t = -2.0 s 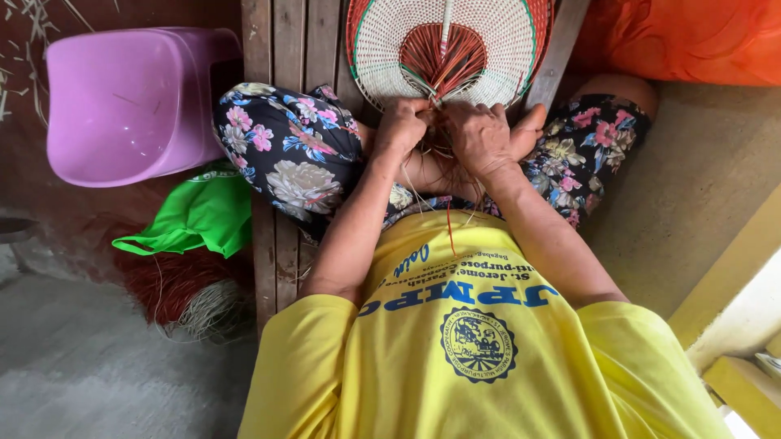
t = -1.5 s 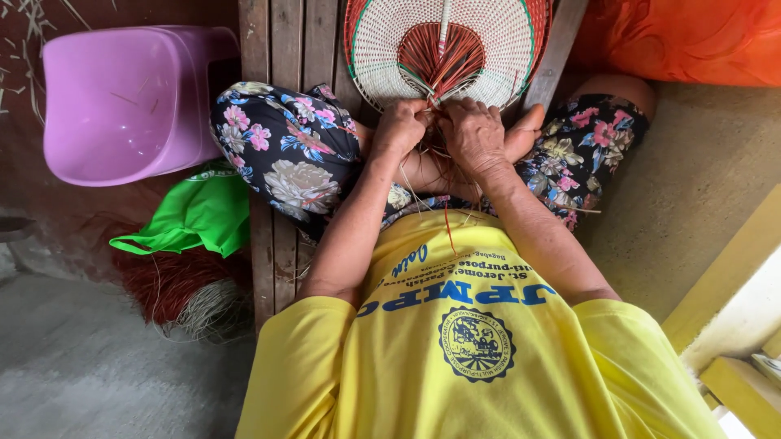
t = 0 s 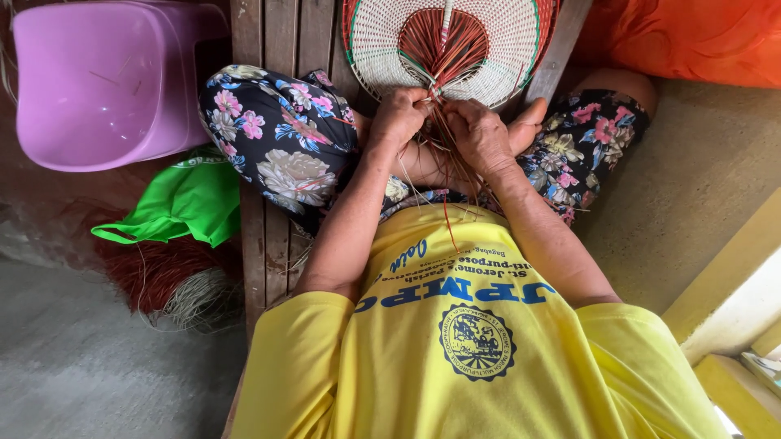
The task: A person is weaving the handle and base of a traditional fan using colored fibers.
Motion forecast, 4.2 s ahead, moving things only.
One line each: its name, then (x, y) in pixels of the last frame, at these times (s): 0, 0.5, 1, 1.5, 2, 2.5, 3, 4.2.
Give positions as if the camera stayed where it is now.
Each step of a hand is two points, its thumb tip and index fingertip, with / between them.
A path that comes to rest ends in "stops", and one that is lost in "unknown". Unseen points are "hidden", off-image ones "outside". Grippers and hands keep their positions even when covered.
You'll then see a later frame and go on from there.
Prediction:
right hand: (449, 113)/(444, 109) (446, 116)/(443, 108) (446, 116)/(443, 104) (437, 109)/(435, 108) (434, 110)/(433, 110) (431, 113)/(430, 111) (436, 117)/(433, 116) (445, 78)/(447, 81)

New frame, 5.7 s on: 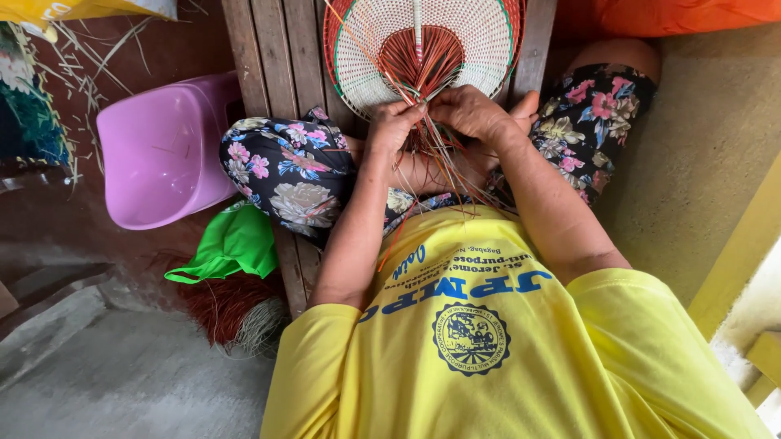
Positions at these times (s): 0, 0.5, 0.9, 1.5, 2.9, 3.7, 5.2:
left hand: (430, 106)/(425, 105) (428, 106)/(426, 103) (427, 107)/(423, 109) (429, 115)/(426, 124) (427, 110)/(426, 116) (418, 122)/(417, 126) (359, 106)/(359, 103)
right hand: (427, 112)/(426, 111) (430, 115)/(426, 116) (447, 118)/(452, 120) (413, 160)/(410, 151) (453, 142)/(462, 130) (419, 129)/(419, 122) (422, 125)/(423, 125)

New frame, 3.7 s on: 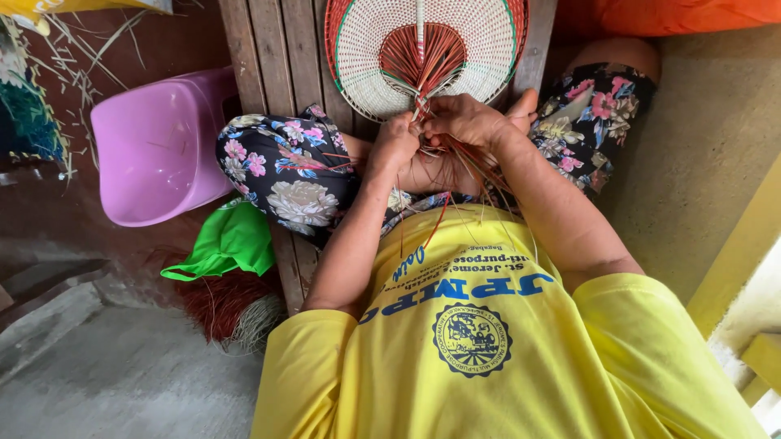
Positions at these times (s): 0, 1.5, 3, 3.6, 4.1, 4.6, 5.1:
left hand: (417, 122)/(416, 125) (358, 105)/(358, 102) (424, 148)/(429, 152) (398, 137)/(396, 144) (419, 115)/(419, 121) (418, 121)/(417, 124) (422, 114)/(420, 113)

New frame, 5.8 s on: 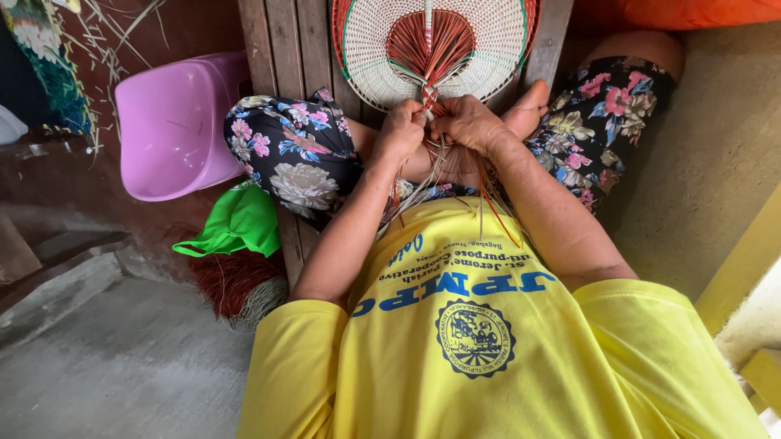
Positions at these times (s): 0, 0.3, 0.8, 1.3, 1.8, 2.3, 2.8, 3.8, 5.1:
left hand: (427, 112)/(425, 109) (425, 113)/(429, 111) (434, 108)/(427, 104) (434, 110)/(431, 105) (438, 109)/(436, 105) (434, 110)/(434, 104) (430, 110)/(433, 104) (430, 106)/(436, 102) (439, 100)/(437, 100)
right hand: (430, 128)/(428, 126) (435, 126)/(431, 127) (477, 170)/(473, 156) (451, 129)/(446, 122) (433, 114)/(445, 113) (436, 120)/(440, 115) (441, 121)/(447, 116) (432, 98)/(434, 96) (433, 104)/(436, 105)

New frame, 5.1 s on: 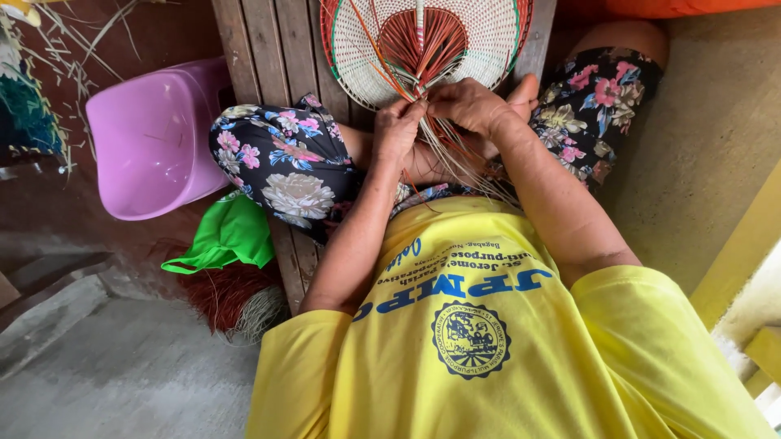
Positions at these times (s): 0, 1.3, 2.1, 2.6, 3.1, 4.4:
white and red woven fan: (421, 34) (425, 28) (421, 3) outside (423, 4) (426, 5)
left hand: (426, 101)/(425, 100) (427, 98)/(422, 100) (423, 64)/(428, 73) (424, 66)/(429, 72) (424, 76)/(425, 75) (428, 74)/(431, 70)
right hand: (422, 106)/(425, 107) (425, 46)/outside (414, 13)/outside unknown

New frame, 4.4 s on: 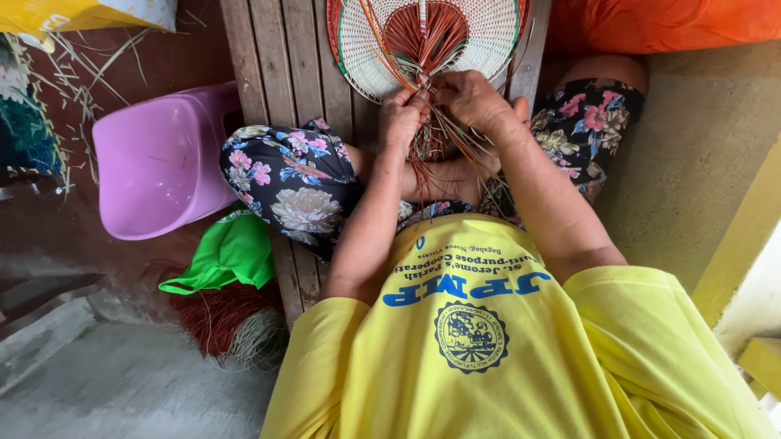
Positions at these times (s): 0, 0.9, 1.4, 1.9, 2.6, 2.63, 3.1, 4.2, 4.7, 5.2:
left hand: (426, 91)/(428, 87) (425, 92)/(427, 95) (433, 92)/(432, 100) (427, 100)/(429, 99) (429, 95)/(434, 93) (428, 97)/(434, 95) (428, 92)/(429, 97) (426, 97)/(429, 97) (424, 101)/(426, 105) (428, 107)/(426, 109)
right hand: (439, 92)/(429, 86) (434, 91)/(434, 90) (418, 147)/(417, 131) (426, 88)/(427, 90) (441, 122)/(450, 125) (442, 125)/(449, 126) (440, 101)/(437, 95) (429, 106)/(432, 107) stops

